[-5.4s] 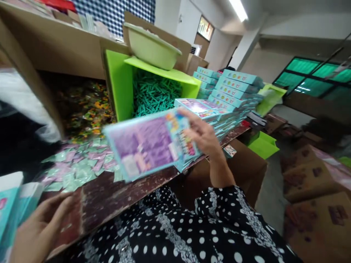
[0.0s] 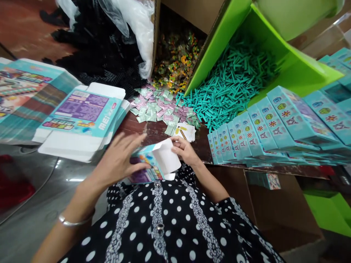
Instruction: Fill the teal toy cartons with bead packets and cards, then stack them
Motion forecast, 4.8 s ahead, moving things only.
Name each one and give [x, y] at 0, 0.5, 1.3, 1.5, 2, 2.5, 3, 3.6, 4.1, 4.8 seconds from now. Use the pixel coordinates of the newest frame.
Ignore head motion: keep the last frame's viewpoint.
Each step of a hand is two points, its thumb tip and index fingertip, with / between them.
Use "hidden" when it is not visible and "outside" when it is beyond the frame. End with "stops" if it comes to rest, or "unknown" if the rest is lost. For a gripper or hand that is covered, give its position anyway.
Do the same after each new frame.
teal toy carton: [151, 162] [133, 159] [132, 160] [132, 160] [132, 160] [132, 160] [133, 160] [143, 150] [141, 147] [141, 148]
white card with yellow striped print: [185, 132] [185, 132] [185, 132] [180, 135] [178, 135] [186, 121] [174, 120] [147, 119] hidden hidden
left hand: [149, 162]/[144, 143] [139, 147]/[134, 147] [140, 148]/[135, 149] [141, 148]/[136, 149] [140, 149]/[136, 149] [141, 149]/[135, 150] [142, 146]/[135, 149] [147, 136]/[142, 137] [142, 133]/[140, 137] [141, 133]/[140, 138]
right hand: [174, 148]/[170, 141] [184, 145]/[184, 133] [185, 142]/[185, 133] [185, 142]/[186, 133] [182, 142]/[184, 132] [192, 123]/[188, 116] [176, 113]/[175, 116] [158, 124]/[157, 118] [196, 107]/[192, 105] [146, 124]/[155, 126]

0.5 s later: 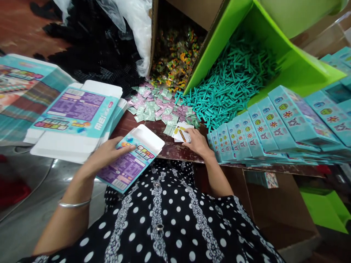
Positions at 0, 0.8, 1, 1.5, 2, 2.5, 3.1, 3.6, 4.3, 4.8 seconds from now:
teal toy carton: [131, 159] [130, 161] [129, 161] [130, 161] [130, 161] [130, 161] [141, 151] [139, 147] stops
white card with yellow striped print: [183, 134] [183, 134] [178, 136] [176, 136] [184, 121] [172, 121] [140, 121] hidden hidden hidden
left hand: [137, 147]/[131, 147] [138, 149]/[133, 149] [138, 148]/[133, 149] [138, 149]/[134, 149] [138, 149]/[133, 150] [139, 147]/[133, 149] [144, 136]/[139, 137] [139, 133]/[138, 137] stops
right hand: [183, 144]/[183, 132] [184, 142]/[184, 132] [184, 142]/[185, 132] [180, 142]/[182, 131] [191, 122]/[187, 114] [175, 112]/[173, 114] [156, 124]/[154, 117] [195, 106]/[191, 103] [143, 123]/[153, 125] [140, 83]/[133, 77]

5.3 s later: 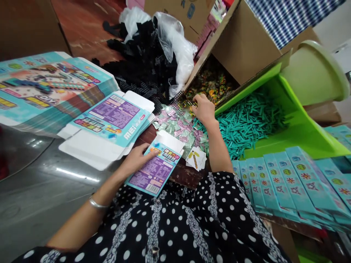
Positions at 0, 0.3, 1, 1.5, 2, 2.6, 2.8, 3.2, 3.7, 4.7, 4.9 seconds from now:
teal toy carton: [155, 166] [156, 165] [163, 158] [175, 176] [166, 165] [166, 164] [166, 165] [170, 172] [174, 179] [172, 182] [172, 185]
black pegboard plate: [181, 97] [173, 137] hidden hidden hidden hidden hidden hidden hidden hidden hidden
clear packet of colourful beads: hidden hidden hidden hidden [196, 106] [191, 95] [193, 108] [186, 137] [184, 152] hidden hidden
left hand: [160, 150]/[154, 154] [161, 150]/[155, 152] [156, 156]/[146, 149] [172, 172]/[152, 139] [166, 152]/[159, 136] [163, 152]/[158, 138] [164, 153]/[159, 138] [167, 158]/[162, 139] [174, 165]/[170, 144] [164, 160]/[163, 154] [166, 155]/[159, 155]
right hand: [193, 107]/[191, 103] [188, 135]/[184, 132] [206, 157]/[203, 129] [196, 174]/[203, 144] [199, 110]/[197, 104] [198, 87]/[197, 89] [203, 102]/[205, 106] [196, 133]/[198, 134] [188, 150]/[183, 150] [191, 165]/[186, 164] [191, 163]/[191, 162]

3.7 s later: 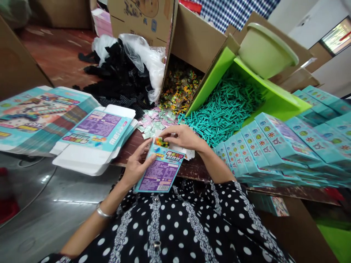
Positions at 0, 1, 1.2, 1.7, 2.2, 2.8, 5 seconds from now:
teal toy carton: [160, 168] [160, 173] [160, 174] [161, 177] [161, 181] [173, 177] hidden
left hand: [156, 155]/[152, 140] [148, 154]/[149, 151] [148, 149]/[144, 151] [159, 153]/[157, 152] [158, 162]/[160, 156] [170, 153]/[170, 148] [122, 138]/[110, 143]
right hand: [164, 139]/[161, 140] [174, 153]/[171, 155] [173, 151]/[176, 152] [166, 156]/[162, 152] [172, 158]/[162, 155] [197, 163]/[177, 160] [224, 161]/[219, 153]

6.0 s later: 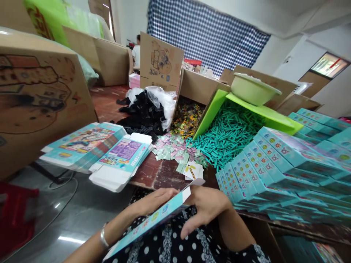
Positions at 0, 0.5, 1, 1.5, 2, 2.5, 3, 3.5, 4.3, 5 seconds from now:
teal toy carton: [151, 220] [159, 204] [166, 174] [162, 189] [159, 195] [158, 191] [160, 191] [165, 180] [152, 193] [152, 192]
left hand: [174, 192]/[178, 199] [170, 206]/[181, 188] [157, 161]/[153, 156] [155, 162]/[157, 167] [154, 165]/[151, 172] [158, 165]/[159, 166] [154, 176]/[155, 172] [158, 183]/[152, 164] [158, 180]/[154, 183] [159, 179]/[155, 183]
right hand: [182, 242]/[168, 222] [174, 222]/[167, 208] [189, 160]/[189, 146] [175, 161]/[173, 167] [167, 165]/[173, 169] [165, 166]/[161, 170] [168, 174]/[165, 166] [185, 176]/[181, 171] [192, 179]/[191, 168] [191, 176]/[189, 168]

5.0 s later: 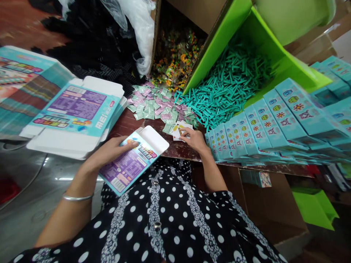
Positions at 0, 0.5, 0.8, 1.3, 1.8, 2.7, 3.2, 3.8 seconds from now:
teal toy carton: [132, 161] [132, 161] [132, 162] [132, 162] [132, 162] [133, 162] [133, 162] [141, 149]
white card with yellow striped print: [180, 131] [180, 131] [180, 131] [182, 132] [203, 110] [190, 104] [190, 102] [152, 123]
left hand: [140, 144]/[138, 146] [140, 144]/[137, 146] [141, 143]/[137, 145] [141, 144]/[137, 146] [141, 144]/[138, 146] [141, 145]/[137, 147] [141, 143]/[138, 147] [143, 132]/[139, 136]

